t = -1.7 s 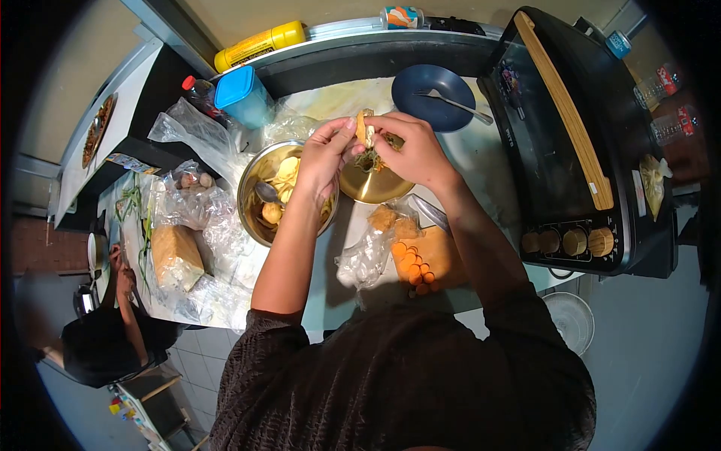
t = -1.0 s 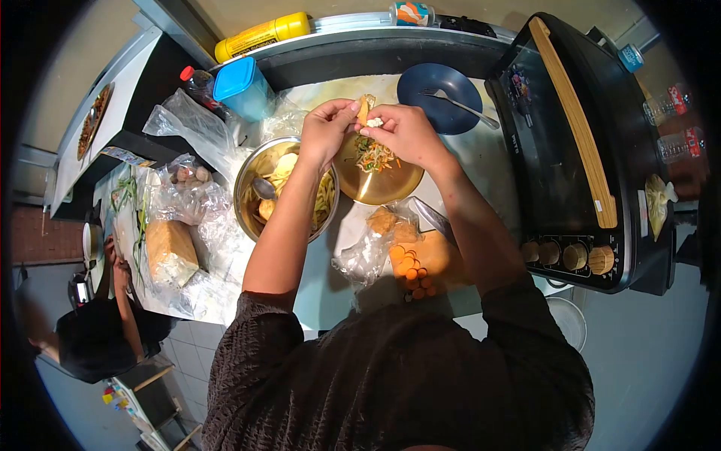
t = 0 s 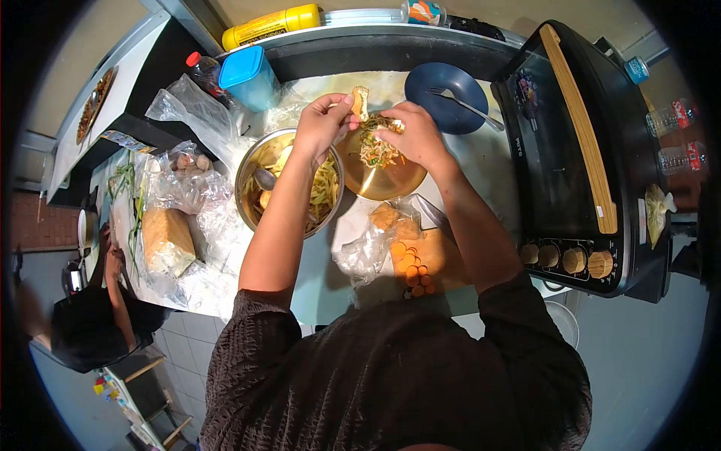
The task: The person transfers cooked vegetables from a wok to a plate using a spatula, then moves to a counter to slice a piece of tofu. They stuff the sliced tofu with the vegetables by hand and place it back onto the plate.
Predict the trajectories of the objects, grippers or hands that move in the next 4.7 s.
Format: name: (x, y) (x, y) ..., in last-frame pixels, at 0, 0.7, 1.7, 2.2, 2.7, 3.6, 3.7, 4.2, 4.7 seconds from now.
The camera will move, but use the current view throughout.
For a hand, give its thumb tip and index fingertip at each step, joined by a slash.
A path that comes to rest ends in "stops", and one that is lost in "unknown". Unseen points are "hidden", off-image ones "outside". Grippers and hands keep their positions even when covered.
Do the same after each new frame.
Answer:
stuffed fried tofu piece: (359, 103) (370, 114) stops
left hand: (349, 94)/(352, 97) (359, 105)/(368, 108) (367, 120)/(372, 107) (365, 122)/(371, 111) (364, 121)/(369, 112) (365, 126)/(373, 120) (364, 126)/(372, 123) (362, 123)/(370, 122) (362, 120)/(365, 124)
right hand: (380, 126)/(384, 112) (389, 121)/(384, 108) (383, 132)/(380, 121) (382, 132)/(378, 127) (385, 136)/(382, 125) (383, 134)/(367, 114) stops

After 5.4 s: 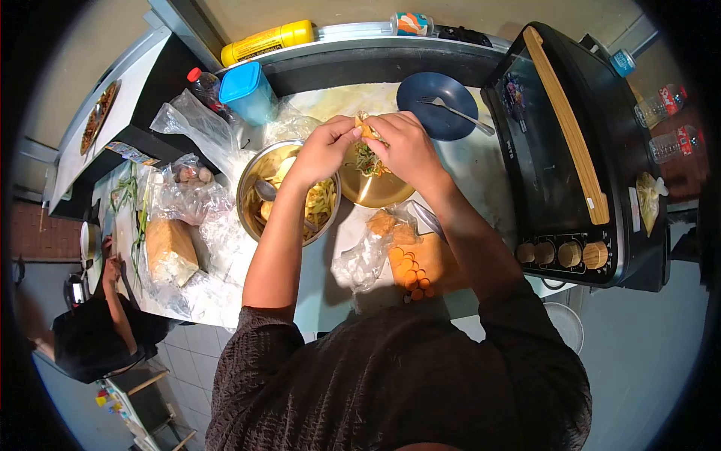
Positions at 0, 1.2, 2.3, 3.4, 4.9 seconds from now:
left hand: (361, 129)/(363, 133) (358, 130)/(363, 130) (343, 118)/(345, 114) (353, 127)/(362, 121) (362, 119)/(365, 115)
right hand: (369, 138)/(369, 119) (369, 138)/(370, 125) (369, 141)/(375, 136) (371, 141)/(367, 124) (373, 132)/(376, 122)

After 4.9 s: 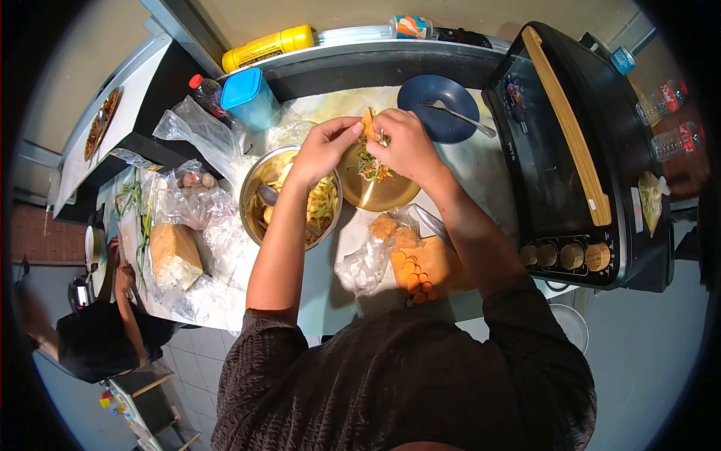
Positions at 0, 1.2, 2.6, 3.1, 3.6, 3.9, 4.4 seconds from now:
stuffed fried tofu piece: (368, 124) (362, 120) (340, 174) (360, 190) (430, 245) (431, 257) (431, 257)
square fried tofu piece: (383, 227) (383, 227) (383, 227) (429, 204) (491, 213) (494, 210) (434, 201)
clear plastic bag of tofu: (373, 254) (373, 254) (371, 260) (428, 229) (492, 231) (493, 229) (439, 202)
left hand: (362, 124)/(365, 120) (354, 118)/(356, 120) (339, 180)/(335, 174) (356, 196)/(352, 187) (427, 239)/(419, 240) (426, 249)/(420, 239) (376, 210)/(386, 194)
right hand: (373, 137)/(375, 126) (367, 140)/(376, 132) (394, 230)/(391, 216) (462, 202)/(460, 199) (530, 221)/(527, 219) (536, 216)/(533, 217) (482, 192)/(476, 195)

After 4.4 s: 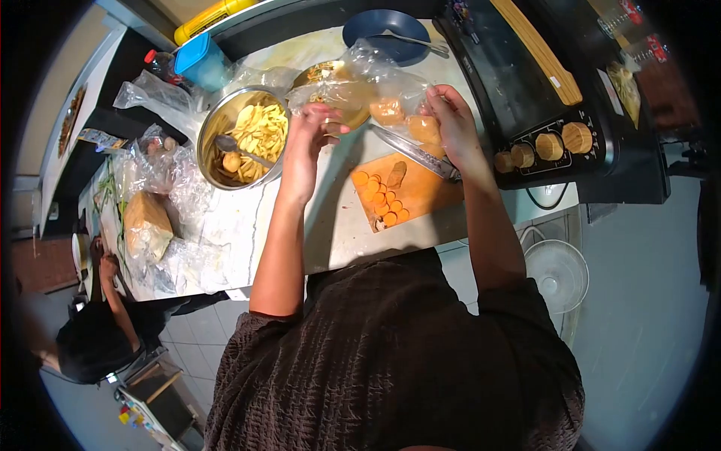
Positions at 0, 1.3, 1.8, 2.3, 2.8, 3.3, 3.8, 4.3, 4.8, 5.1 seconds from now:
square fried tofu piece: (385, 110) (401, 146) (386, 137) (380, 133) (350, 118) (340, 123) (315, 124) (281, 123) (286, 120) (287, 122)
clear plastic bag of tofu: (381, 96) (413, 138) (409, 141) (416, 130) (425, 122) (422, 114) stops
large kitchen knife: (424, 157) (424, 157) (424, 157) (424, 157) (424, 157) (434, 157) (425, 161) (332, 122) (325, 115) (329, 119)
left hand: (311, 109)/(326, 101) (398, 139)/(394, 137) (398, 146)/(392, 140) (388, 150)/(373, 129) (347, 122)/(334, 117) (341, 123)/(343, 107) (310, 122)/(310, 102) (260, 119)/(269, 94) (267, 112)/(276, 91) (275, 114)/(277, 91)
right hand: (430, 87)/(426, 93) (416, 142)/(423, 119) (413, 128)/(405, 128) (418, 119)/(410, 117) (444, 131)/(459, 112) (463, 190)/(469, 178) (460, 199)/(462, 198) (449, 171)/(434, 143) (449, 167)/(428, 138) (456, 172)/(433, 140)

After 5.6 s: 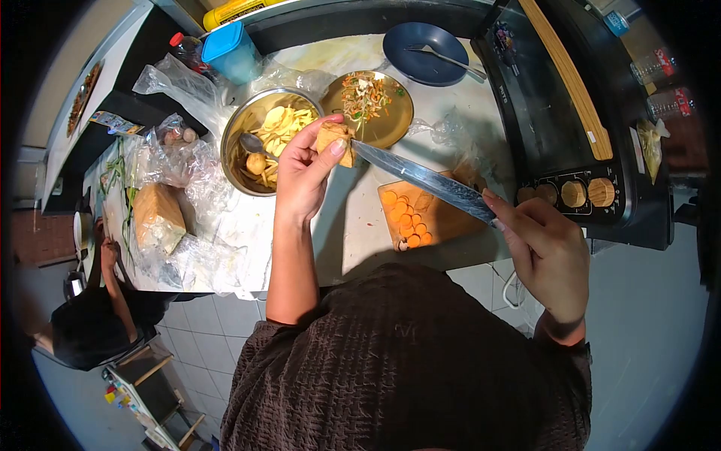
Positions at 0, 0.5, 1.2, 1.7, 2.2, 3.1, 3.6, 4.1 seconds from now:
square fried tofu piece: (335, 144) (338, 147) (344, 147) (344, 144) (354, 140) (359, 136) (371, 131) (371, 123)
large kitchen knife: (431, 183) (436, 185) (442, 183) (448, 186) (454, 180) (463, 184) (469, 178) (470, 173)
left hand: (340, 140)/(339, 114) (345, 144)/(342, 118) (351, 144)/(348, 118) (351, 135)/(349, 113) (362, 135)/(360, 111) (364, 130)/(362, 107) (380, 147)/(373, 104) (373, 131)/(371, 104)
right hand: (514, 221)/(496, 193) (510, 224)/(496, 195) (511, 221)/(494, 189) (519, 221)/(506, 192) (524, 213)/(502, 185) (534, 219)/(518, 193) (535, 216)/(519, 191) (536, 216)/(521, 188)

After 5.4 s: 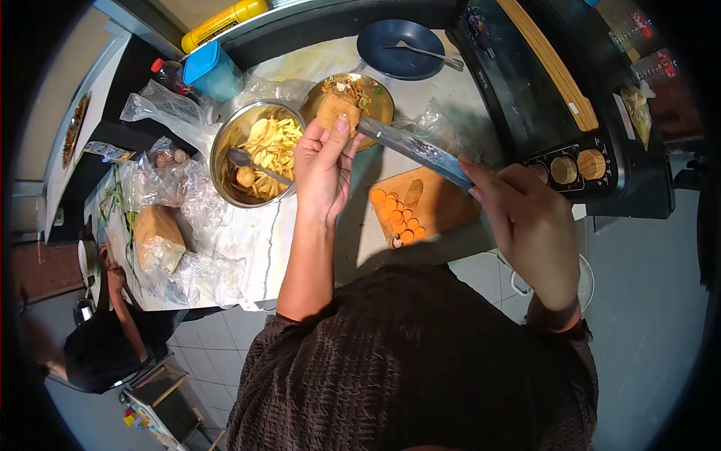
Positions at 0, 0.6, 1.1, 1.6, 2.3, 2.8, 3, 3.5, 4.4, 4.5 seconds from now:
square fried tofu piece: (339, 114) (320, 122) (352, 139) (372, 159) (407, 160) (410, 164) (412, 166) (412, 165) (408, 168) (407, 168)
large kitchen knife: (426, 153) (467, 179) (451, 179) (441, 167) (420, 142) stops
left hand: (337, 118)/(342, 102) (312, 122)/(308, 109) (337, 131)/(344, 126) (358, 140)/(373, 151) (400, 166)/(397, 163) (406, 170)/(398, 164) (406, 173)/(402, 165) (402, 173)/(398, 165) (397, 172)/(392, 164) (395, 172)/(391, 166)
right hand: (488, 191)/(471, 162) (501, 216)/(500, 190) (467, 212)/(475, 198) (461, 187)/(468, 170) (419, 166)/(420, 162) (418, 170)/(421, 165) stops

